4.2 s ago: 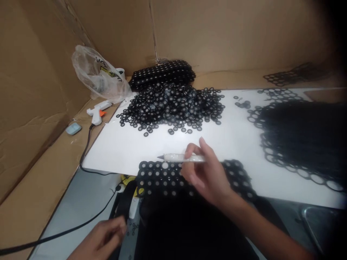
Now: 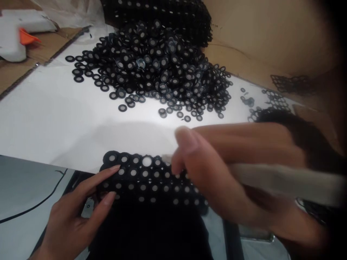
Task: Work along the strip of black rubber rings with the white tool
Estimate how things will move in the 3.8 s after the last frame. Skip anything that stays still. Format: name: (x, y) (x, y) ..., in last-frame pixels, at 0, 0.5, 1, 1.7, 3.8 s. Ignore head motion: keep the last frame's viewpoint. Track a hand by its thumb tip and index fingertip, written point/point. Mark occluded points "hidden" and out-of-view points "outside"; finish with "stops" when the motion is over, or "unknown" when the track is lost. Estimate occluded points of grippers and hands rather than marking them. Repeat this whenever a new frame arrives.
white pen-shaped tool: (244, 175) (201, 138) (190, 134) (186, 135) hidden
left hand: (110, 190)/(112, 168) (118, 189)/(125, 167) (113, 188)/(124, 168) stops
right hand: (171, 126)/(176, 180) (172, 110)/(170, 159) (166, 114)/(170, 153) (163, 116)/(170, 158) unknown

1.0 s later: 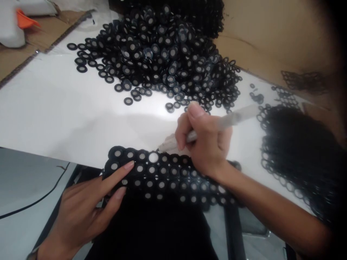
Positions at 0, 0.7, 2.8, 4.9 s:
white pen-shaped tool: (205, 129) (203, 130) hidden (258, 178)
strip of black rubber rings: (172, 178) (172, 179) (173, 178) (186, 160)
left hand: (118, 184)/(130, 164) (116, 183)/(129, 163) (116, 183)/(128, 162) (130, 119)/(123, 117)

